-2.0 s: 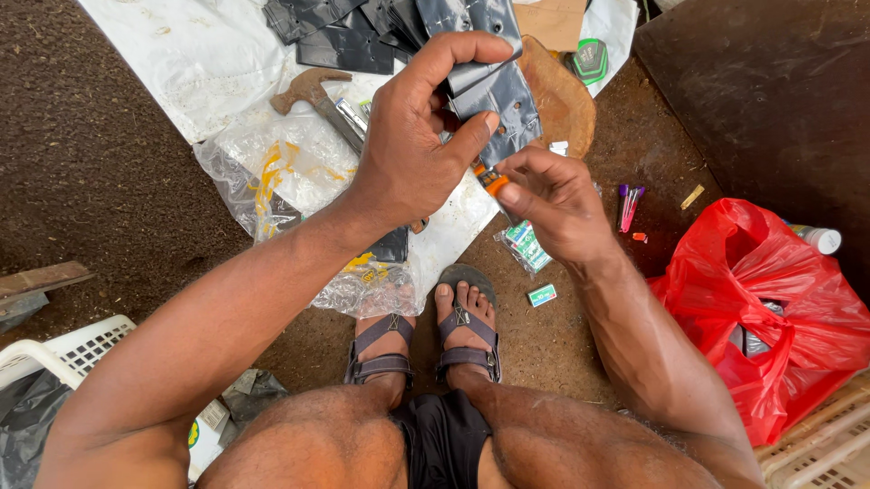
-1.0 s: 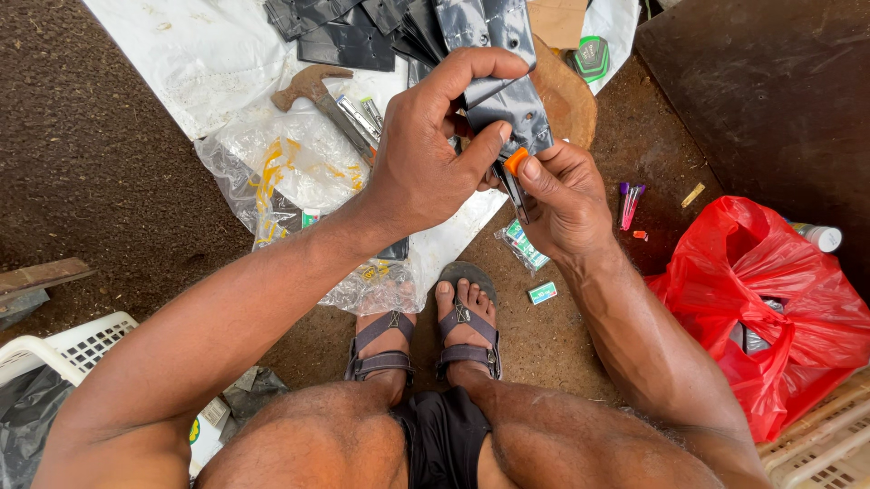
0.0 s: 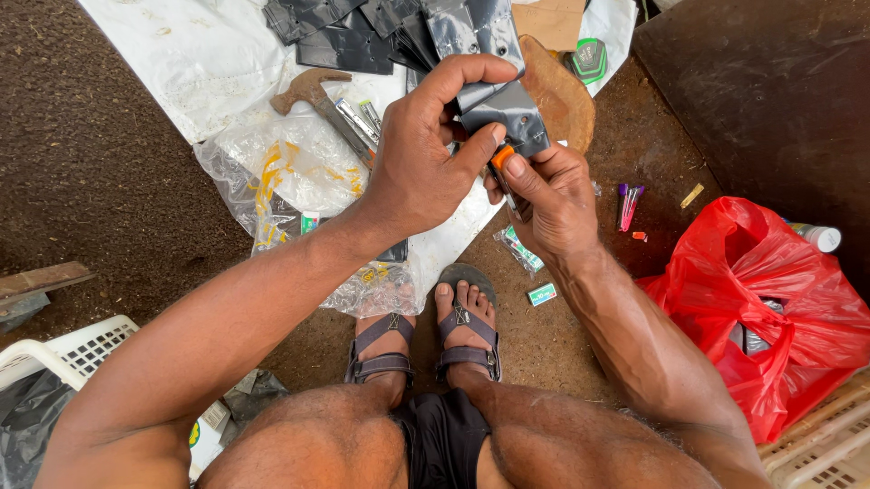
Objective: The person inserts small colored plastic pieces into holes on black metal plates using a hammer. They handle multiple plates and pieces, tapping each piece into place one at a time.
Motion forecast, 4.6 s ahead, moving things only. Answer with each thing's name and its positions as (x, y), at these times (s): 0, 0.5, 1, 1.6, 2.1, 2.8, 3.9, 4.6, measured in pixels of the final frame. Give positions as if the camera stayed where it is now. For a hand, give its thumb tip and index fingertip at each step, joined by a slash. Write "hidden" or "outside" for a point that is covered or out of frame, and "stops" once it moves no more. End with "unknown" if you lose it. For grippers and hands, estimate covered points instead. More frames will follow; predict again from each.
stack of black perforated plastic sheets: (498, 98) (450, 88) (406, 87) (410, 99) (403, 92) (405, 92) (401, 89) (412, 90)
orange-tipped metal stapler: (504, 171) (462, 211) (485, 156) (465, 199) (471, 202) (442, 213) stops
green-tipped metal stapler: (371, 117) (371, 117) (371, 117) (371, 117) (371, 117) (456, 160) (525, 127) (508, 128)
left hand: (497, 128)/(507, 77) (455, 107)/(446, 48) (405, 100)/(390, 52) (406, 106)/(393, 67) (396, 110)/(382, 65) (410, 106)/(396, 62) (410, 107)/(397, 59) (416, 105)/(405, 53)
right hand: (512, 161)/(497, 153) (450, 229)/(448, 206) (467, 168)/(488, 145) (459, 211)/(474, 187) (466, 208)/(486, 185) (457, 178)/(471, 171) (519, 156)/(527, 147) (511, 159)/(518, 158)

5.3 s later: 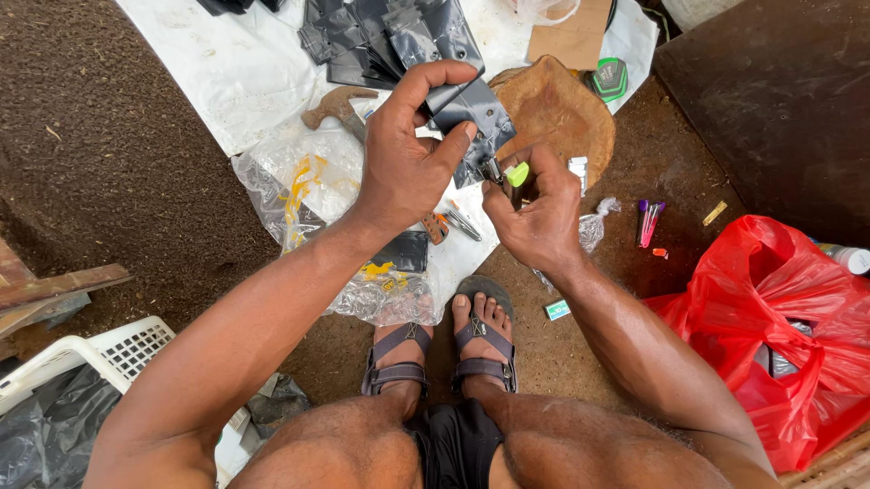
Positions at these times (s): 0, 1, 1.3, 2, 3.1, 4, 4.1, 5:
stack of black perforated plastic sheets: (465, 98) (477, 112) (479, 115) (482, 120) (486, 127) (469, 143) (472, 146) (464, 115)
green-tipped metal stapler: hidden hidden hidden hidden (588, 177) (542, 189) (549, 183) hidden
left hand: (472, 128)/(472, 73) (478, 133)/(478, 82) (479, 135)/(483, 85) (487, 137)/(489, 91) (474, 122)/(487, 109) (435, 106)/(458, 70) (439, 114)/(474, 108) (466, 135)/(463, 87)
right hand: (490, 185)/(508, 175) (520, 193)/(519, 120) (510, 194)/(487, 166) (507, 190)/(490, 168) (533, 140)/(536, 119) (502, 163)/(512, 169) (506, 158)/(515, 168) (534, 166)/(500, 154)

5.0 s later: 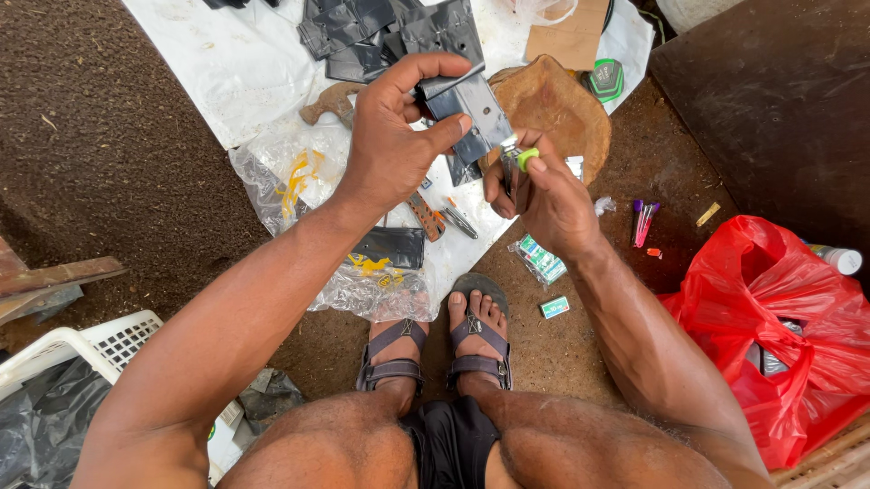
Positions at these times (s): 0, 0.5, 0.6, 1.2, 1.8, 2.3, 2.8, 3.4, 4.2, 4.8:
stack of black perforated plastic sheets: (466, 103) (480, 112) (481, 112) (486, 112) (486, 112) (485, 112) (486, 112) (477, 100) (485, 123) (472, 103)
green-tipped metal stapler: (518, 166) (513, 169) (512, 168) (514, 164) (528, 156) (510, 175) (493, 165) (551, 142) (568, 142) (545, 142)
left hand: (468, 124)/(466, 75) (483, 136)/(488, 90) (483, 138)/(488, 92) (491, 140)/(495, 91) (491, 140)/(495, 89) (481, 120)/(489, 83) (480, 126)/(490, 89) (465, 100)/(479, 109) (461, 136)/(483, 98) (473, 130)/(473, 81)
right hand: (537, 156)/(502, 144) (523, 155)/(498, 153) (522, 154)/(498, 152) (528, 152)/(506, 152) (539, 141)/(524, 142) (519, 167)/(496, 160) (497, 160)/(490, 155) (488, 161)/(518, 135) (526, 127)/(551, 151) (534, 145)/(518, 133)

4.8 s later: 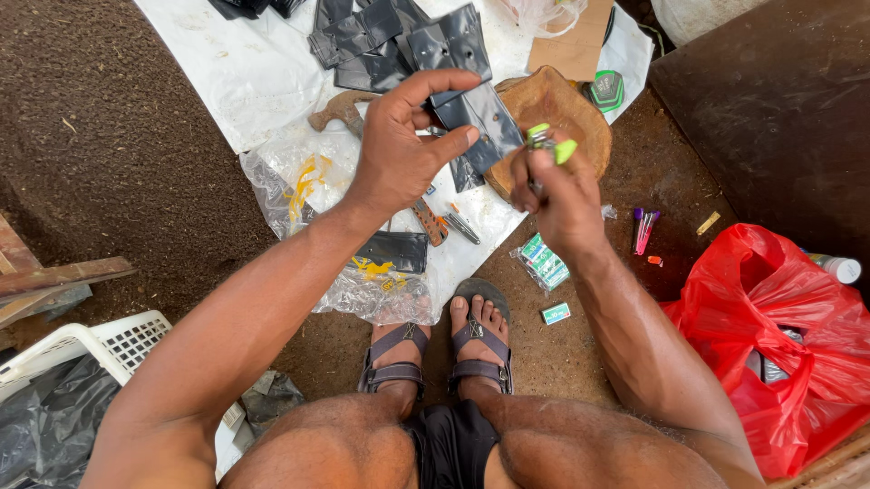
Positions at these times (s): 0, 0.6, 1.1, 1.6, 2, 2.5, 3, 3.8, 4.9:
stack of black perforated plastic sheets: (476, 109) (479, 113) (482, 115) (484, 114) (482, 116) (485, 118) (486, 115) (489, 118) (479, 136)
green-tipped metal stapler: (546, 148) (511, 167) (511, 164) (511, 163) (529, 159) (526, 159) (512, 176) (497, 173) (558, 164)
left hand: (477, 135)/(477, 88) (478, 139)/(485, 93) (481, 139)/(488, 95) (481, 140)/(490, 96) (482, 141)/(488, 93) (486, 142)/(493, 97) (483, 138)/(488, 93) (486, 144)/(492, 98) (447, 121)/(483, 109)
right hand: (535, 151)/(521, 139) (519, 156)/(499, 150) (519, 151)/(505, 152) (519, 150)/(508, 154) (537, 142)/(516, 141) (537, 142)/(522, 143) (521, 164)/(500, 158) (501, 168)/(492, 161) (514, 149)/(518, 147)

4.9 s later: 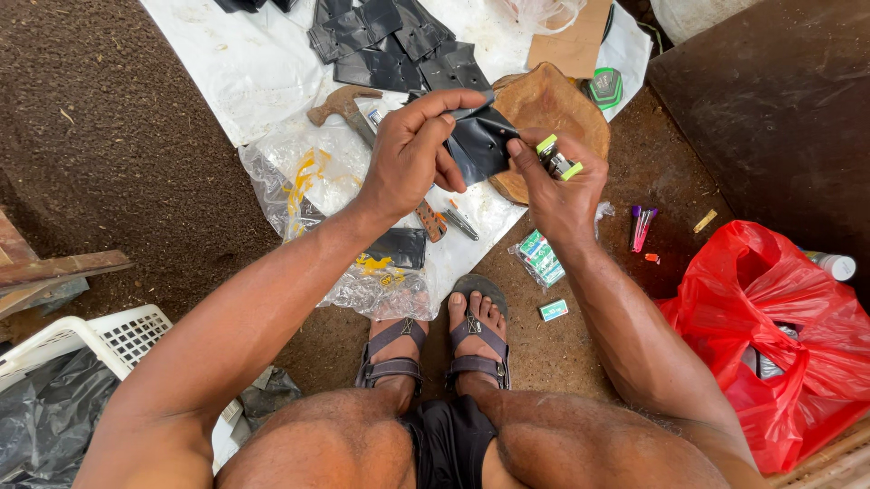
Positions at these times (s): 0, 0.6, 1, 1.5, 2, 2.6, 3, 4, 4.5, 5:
stack of black perforated plastic sheets: (478, 130) (470, 101) (477, 105) (481, 107) (481, 112) (481, 113) (480, 109) (483, 118) (465, 108) (476, 127)
green-tipped metal stapler: (557, 159) (523, 159) (510, 163) (507, 159) (512, 160) (521, 151) (508, 169) (540, 165) (554, 155) (553, 160)
left hand: (447, 115)/(483, 103) (471, 128)/(471, 78) (477, 132)/(482, 85) (481, 133)/(485, 84) (482, 140)/(486, 91) (483, 142)/(488, 90) (478, 133)/(481, 84) (458, 142)/(483, 89) (451, 104)/(463, 86) (453, 119)/(479, 106)
right hand: (514, 144)/(517, 142) (549, 148)/(514, 140) (522, 155)/(494, 148) (519, 149)/(496, 148) (527, 147)/(506, 150) (532, 135)/(518, 143) (524, 156)/(496, 164) (499, 175)/(500, 148) (491, 162)/(511, 149) (508, 146)/(513, 148)

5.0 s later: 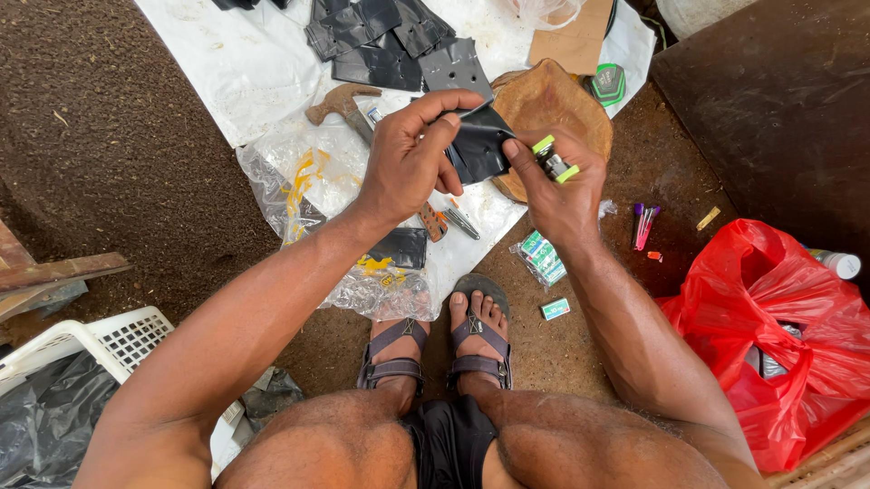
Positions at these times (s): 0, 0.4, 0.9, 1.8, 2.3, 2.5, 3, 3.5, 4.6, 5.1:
stack of black perforated plastic sheets: (476, 128) (481, 117) (467, 100) (486, 109) (483, 113) (485, 113) (491, 116) (492, 109) (492, 112) (483, 127)
green-tipped metal stapler: (553, 160) (571, 146) (513, 171) (510, 161) (529, 158) (527, 158) (530, 151) (509, 167) (565, 144) (563, 145)
left hand: (452, 120)/(479, 106) (486, 138)/(489, 100) (469, 125)/(471, 71) (485, 136)/(491, 84) (483, 139)/(489, 88) (486, 140)/(492, 88) (493, 142)/(499, 94) (470, 112)/(487, 82) (464, 142)/(496, 87) (456, 117)/(458, 59)
right hand: (508, 147)/(513, 148) (525, 140)/(526, 151) (534, 156)/(497, 151) (526, 143)/(502, 151) (551, 135)/(521, 148) (547, 139)/(517, 146) (545, 129)/(525, 142) (529, 151)/(502, 160) (523, 143)/(524, 140) (500, 150)/(517, 151)

